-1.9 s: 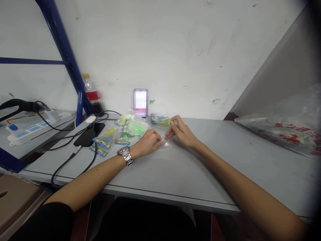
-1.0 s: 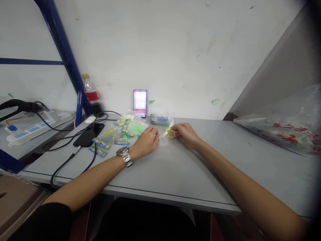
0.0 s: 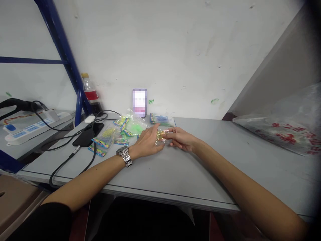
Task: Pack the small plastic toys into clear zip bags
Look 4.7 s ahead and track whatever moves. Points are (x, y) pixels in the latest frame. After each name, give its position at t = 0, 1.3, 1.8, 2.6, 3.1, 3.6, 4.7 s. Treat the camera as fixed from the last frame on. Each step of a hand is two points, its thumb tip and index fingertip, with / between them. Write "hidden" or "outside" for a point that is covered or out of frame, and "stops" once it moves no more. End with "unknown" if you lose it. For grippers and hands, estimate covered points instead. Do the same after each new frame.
yellow plastic toy: (161, 135) hidden (158, 135) (160, 141) (160, 144) stops
clear bag with colorful header: (160, 137) (158, 138) (157, 139) (160, 142) (161, 145) stops
left hand: (164, 145)/(162, 124) (164, 141)/(163, 122) (164, 140)/(160, 119) (168, 149)/(165, 122) (168, 151)/(169, 125) stops
right hand: (160, 136)/(162, 137) (159, 138)/(159, 140) (163, 129)/(160, 132) (163, 131)/(161, 131) (165, 136)/(163, 136) (167, 135)/(165, 137) (165, 138)/(165, 140)

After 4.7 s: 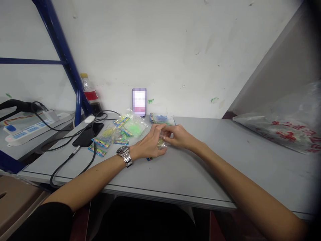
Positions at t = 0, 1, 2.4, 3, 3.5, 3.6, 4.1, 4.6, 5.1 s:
yellow plastic toy: (160, 143) (160, 144) (154, 141) (158, 139) (160, 142) (161, 142) (159, 142) stops
clear bag with colorful header: (160, 145) (160, 145) (154, 142) (159, 141) (160, 144) (161, 144) (159, 142) stops
left hand: (166, 149)/(167, 125) (165, 149)/(168, 125) (154, 125)/(153, 127) (155, 122)/(151, 125) (157, 127)/(155, 128) (157, 127)/(155, 129) (154, 124)/(153, 126) (152, 125)/(153, 123) (151, 126)/(151, 126)
right hand: (165, 137)/(164, 139) (163, 138)/(167, 140) (162, 128)/(162, 127) (166, 126)/(166, 124) (163, 126)/(164, 129) (163, 125)/(164, 128) (166, 128)/(166, 122) (168, 126)/(167, 125) (169, 128)/(166, 127)

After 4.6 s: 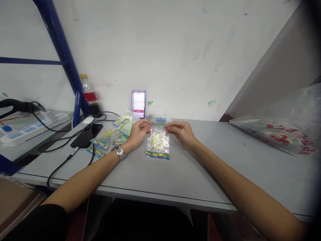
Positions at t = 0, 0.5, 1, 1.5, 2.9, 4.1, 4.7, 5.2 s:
yellow plastic toy: (157, 141) (156, 141) (158, 142) (156, 142) (151, 131) (129, 126) stops
clear bag with colorful header: (158, 142) (157, 142) (157, 144) (156, 145) (151, 133) (129, 127) stops
left hand: (151, 127)/(152, 125) (150, 128)/(150, 127) (150, 128)/(151, 129) (157, 130)/(150, 130) (148, 124)/(143, 121) (138, 132)/(144, 133) (150, 136)/(149, 136) (151, 137)/(150, 137)
right hand: (167, 128)/(166, 127) (168, 129)/(165, 129) (162, 128)/(164, 132) (158, 131)/(168, 134) (168, 124)/(171, 127) (166, 129)/(163, 127) (169, 128)/(168, 124) (172, 126)/(168, 126)

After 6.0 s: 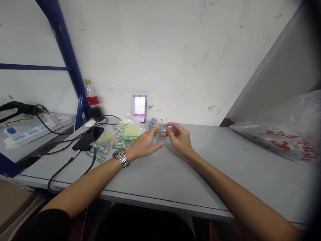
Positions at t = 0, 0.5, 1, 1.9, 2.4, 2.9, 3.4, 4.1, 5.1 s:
clear bag with colorful header: (163, 131) (163, 140) (165, 147) (167, 148) (168, 147) (168, 147) (169, 147) (169, 147) (168, 150)
blue plastic toy: (164, 131) (163, 140) (163, 145) (165, 148) (168, 147) (168, 147) (170, 147) (170, 147) (167, 149)
left hand: (163, 142)/(162, 130) (158, 134)/(157, 134) (160, 135)/(154, 138) (158, 134)/(156, 136) (157, 133)/(157, 137) (156, 130)/(154, 140) (157, 136)/(158, 136) (154, 135)/(155, 138) (155, 135)/(153, 140)
right hand: (166, 128)/(164, 126) (162, 133)/(161, 129) (161, 134)/(161, 137) (160, 137)/(161, 142) (161, 135)/(166, 142) (160, 136)/(170, 142) (162, 136)/(171, 141) (162, 139)/(172, 142) (161, 135)/(165, 143)

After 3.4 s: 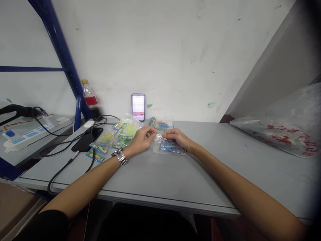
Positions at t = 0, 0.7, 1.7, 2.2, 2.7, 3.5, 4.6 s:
blue plastic toy: (169, 145) (169, 145) (167, 147) (168, 141) (169, 141) (171, 141) (164, 140)
left hand: (156, 134)/(157, 135) (153, 134)/(154, 137) (154, 134)/(152, 138) (152, 129)/(150, 135) (155, 134)/(152, 138) (158, 136)/(152, 134) (158, 135)/(153, 137)
right hand: (161, 135)/(170, 140) (161, 137)/(171, 140) (160, 133)/(164, 141) (163, 130)/(168, 137) (164, 128)/(166, 135) (165, 128)/(175, 136) (167, 129)/(178, 137)

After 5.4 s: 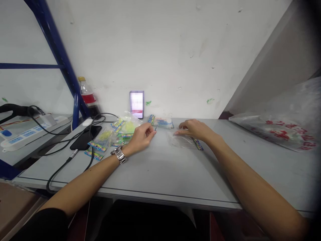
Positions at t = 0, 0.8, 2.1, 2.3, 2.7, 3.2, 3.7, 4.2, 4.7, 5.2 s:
clear bag with colorful header: (186, 141) (178, 141) stops
blue plastic toy: hidden (160, 141) (160, 139) (159, 140) (160, 140) (160, 139) (163, 131) (168, 124) (170, 125) (165, 127)
left hand: (156, 132)/(152, 135) (159, 140)/(155, 144) (149, 138)/(147, 140) (149, 141)/(147, 142) (150, 142)/(154, 144) (150, 143)/(154, 145) (149, 142)/(154, 146) (150, 142)/(154, 146) (152, 141)/(154, 145) (154, 133)/(157, 134)
right hand: (174, 132)/(182, 133) (162, 129)/(165, 141) (161, 139)/(170, 144) (163, 144)/(170, 143) (165, 145)/(164, 147) (168, 143)/(166, 144) (169, 128)/(166, 125) (175, 118)/(172, 116) (177, 116)/(174, 115) (172, 119)/(172, 116)

